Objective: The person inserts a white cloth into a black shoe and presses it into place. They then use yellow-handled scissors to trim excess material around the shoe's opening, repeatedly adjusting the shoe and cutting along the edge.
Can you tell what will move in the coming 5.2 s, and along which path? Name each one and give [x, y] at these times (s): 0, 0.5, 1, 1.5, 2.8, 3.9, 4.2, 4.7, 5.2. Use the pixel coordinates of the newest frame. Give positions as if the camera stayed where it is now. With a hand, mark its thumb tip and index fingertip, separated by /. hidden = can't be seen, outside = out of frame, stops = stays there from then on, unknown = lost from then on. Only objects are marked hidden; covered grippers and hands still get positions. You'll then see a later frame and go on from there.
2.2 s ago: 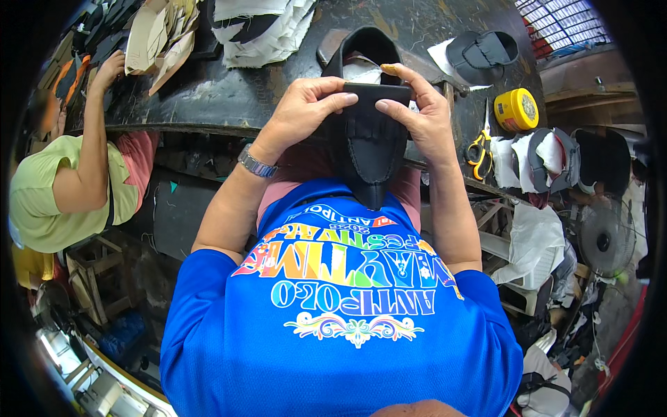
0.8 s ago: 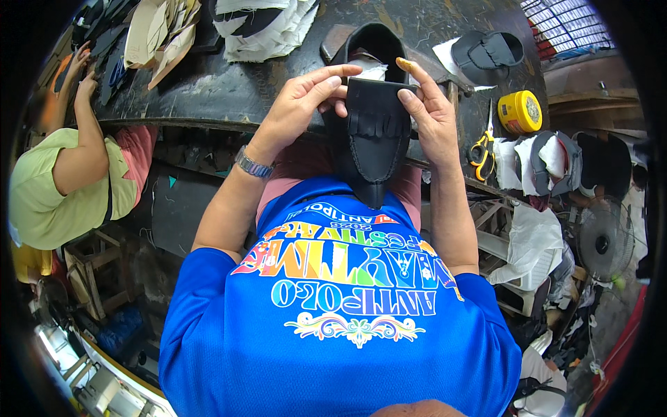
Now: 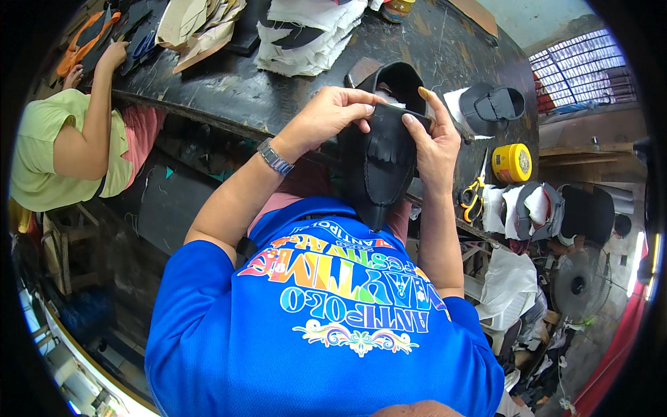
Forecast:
black shoe upper with red and white lining: [382, 144] [384, 145] [383, 145] [384, 142] [406, 106] [392, 140] [389, 144] [388, 143] [395, 144]
wooden-handled hammer: [457, 144] [457, 144] [457, 144] [457, 144] hidden [418, 135] [401, 137] [397, 116] [425, 133]
left hand: [373, 109]/[385, 104] [378, 122]/[378, 116] [368, 118]/[371, 110] [361, 118]/[364, 104] [356, 77]/[353, 42] [376, 81]/[385, 66] [370, 81]/[379, 68] [375, 81]/[382, 66] [379, 90]/[381, 73]
right hand: [405, 117]/[422, 90] [435, 124]/[434, 94] [420, 143]/[430, 103] [420, 143]/[444, 110] [441, 157]/[439, 143] [410, 154]/[416, 131] [396, 155]/[405, 127] [389, 129]/[398, 109] [419, 150]/[430, 129]

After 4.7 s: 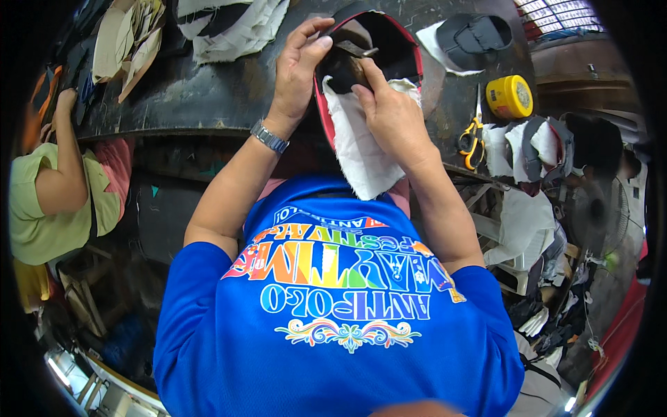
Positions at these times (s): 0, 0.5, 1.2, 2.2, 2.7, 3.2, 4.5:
wooden-handled hammer: [363, 69] [399, 82] [453, 99] stops
left hand: [324, 37]/[330, 18] [333, 46]/[331, 26] [373, 41]/[387, 24] [388, 93]/[389, 78] [387, 80]/[381, 75] [387, 80]/[381, 75] [396, 92]/[402, 80]
right hand: [358, 86]/[363, 60] [396, 103]/[405, 76] [446, 104]/[459, 85] [389, 106]/[414, 72] [395, 101]/[417, 65] [397, 99]/[414, 66] [395, 106]/[416, 72]

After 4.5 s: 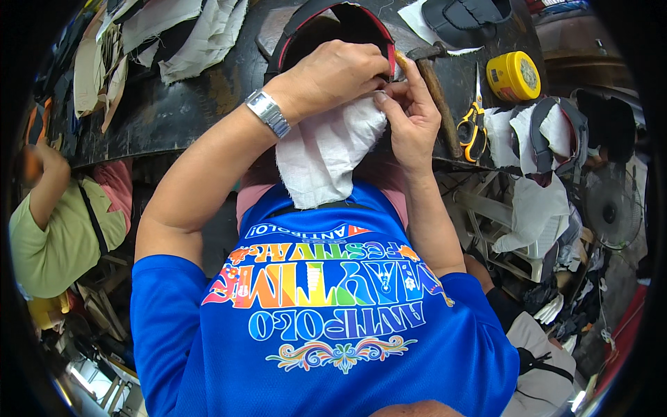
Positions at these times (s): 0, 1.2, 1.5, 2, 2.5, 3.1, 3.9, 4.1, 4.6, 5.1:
black shoe upper with red and white lining: [336, 109] [334, 103] [334, 104] [333, 83] [338, 79] [341, 82] [341, 84] [341, 77] [350, 96] [349, 99]
left hand: [376, 82]/[382, 67] [378, 68]/[378, 64] [379, 72]/[379, 66] [355, 130]/[366, 93] [376, 140]/[372, 88] [374, 143]/[373, 94] [371, 142]/[373, 95] [367, 138]/[371, 94] [348, 97]/[358, 68] [348, 96]/[353, 82]
right hand: [377, 98]/[398, 57] [384, 86]/[401, 47] [385, 83]/[408, 44] [388, 87]/[419, 44] [420, 88]/[450, 51] [375, 75]/[369, 34] [374, 69]/[376, 38] [377, 84]/[383, 59] [384, 100]/[380, 67] [368, 92]/[372, 48]

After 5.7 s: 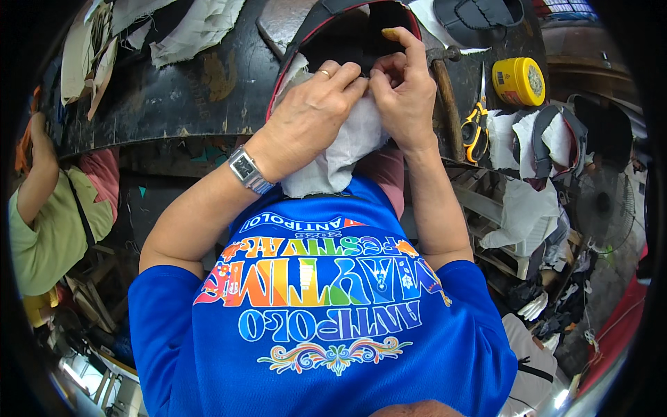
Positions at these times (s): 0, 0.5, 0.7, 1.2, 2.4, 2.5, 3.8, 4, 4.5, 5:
black shoe upper with red and white lining: [352, 92] [354, 92] [355, 97] [361, 94] [357, 95] [356, 95] [350, 93] [353, 93] [348, 84] [401, 76]
wooden-handled hammer: [445, 92] [445, 92] [445, 92] [446, 89] [459, 90] [470, 88] [422, 124] [444, 119] [465, 93] hidden
left hand: [343, 101]/[361, 82] [352, 84]/[363, 67] [346, 92]/[366, 74] [352, 98]/[364, 79] [357, 99]/[371, 19] [357, 100]/[369, 19] [326, 51]/[354, 6] [333, 69]/[356, 15] [308, 19]/[305, 12] [343, 64]/[332, 27]
right hand: [377, 71]/[389, 33] [389, 100]/[381, 61] [392, 111]/[387, 78] [433, 111]/[454, 81] [440, 121]/[452, 86] [452, 122]/[465, 87] [424, 139]/[434, 114] [441, 142]/[445, 124] [466, 103]/[486, 84] [423, 136]/[497, 106]

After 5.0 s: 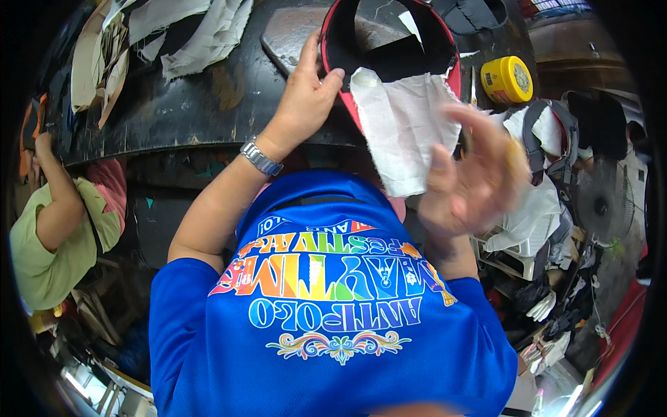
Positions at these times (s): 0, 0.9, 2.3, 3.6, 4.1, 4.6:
black shoe upper with red and white lining: [394, 83] [405, 83] [414, 86] [401, 91] [389, 83] [388, 78]
left hand: [340, 75]/[328, 41] [385, 115]/[386, 84] [393, 83]/[386, 76] [375, 99]/[382, 77] [368, 101]/[376, 64] [366, 100]/[368, 62]
right hand: [414, 132]/[475, 95] [420, 98]/[439, 67] [414, 104]/[425, 80] [382, 138]/[382, 102] [388, 92]/[381, 48] [386, 85]/[385, 54]

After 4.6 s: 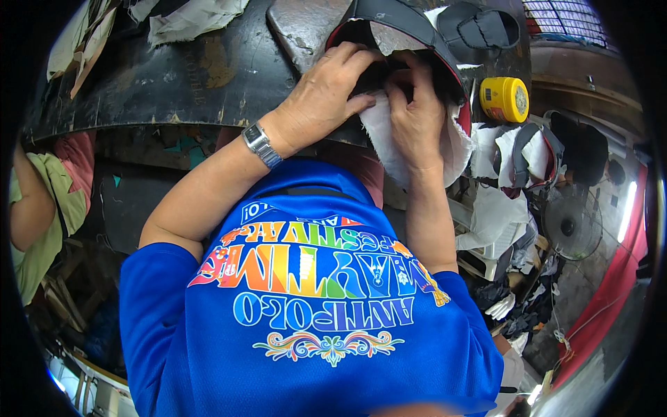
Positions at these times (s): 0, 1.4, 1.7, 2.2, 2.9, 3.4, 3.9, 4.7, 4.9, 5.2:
black shoe upper with red and white lining: [396, 78] [396, 81] [398, 82] [391, 84] [401, 85] [402, 87] [402, 87] [401, 91] stops
left hand: [369, 96]/[381, 58] [358, 93]/[358, 75] [355, 95]/[362, 75] [357, 97]/[369, 77] [357, 107]/[384, 96] [354, 105]/[384, 96] [351, 107]/[384, 97] [357, 103]/[366, 92] [355, 107]/[361, 97] [340, 119]/[364, 99]
right hand: [391, 83]/[398, 53] [366, 123]/[369, 83] [368, 122]/[373, 86] [395, 98]/[394, 71] [393, 92]/[399, 63] [406, 90]/[412, 60] [391, 92]/[392, 61] [394, 99]/[393, 67] [398, 112]/[395, 77] [395, 122]/[394, 85]

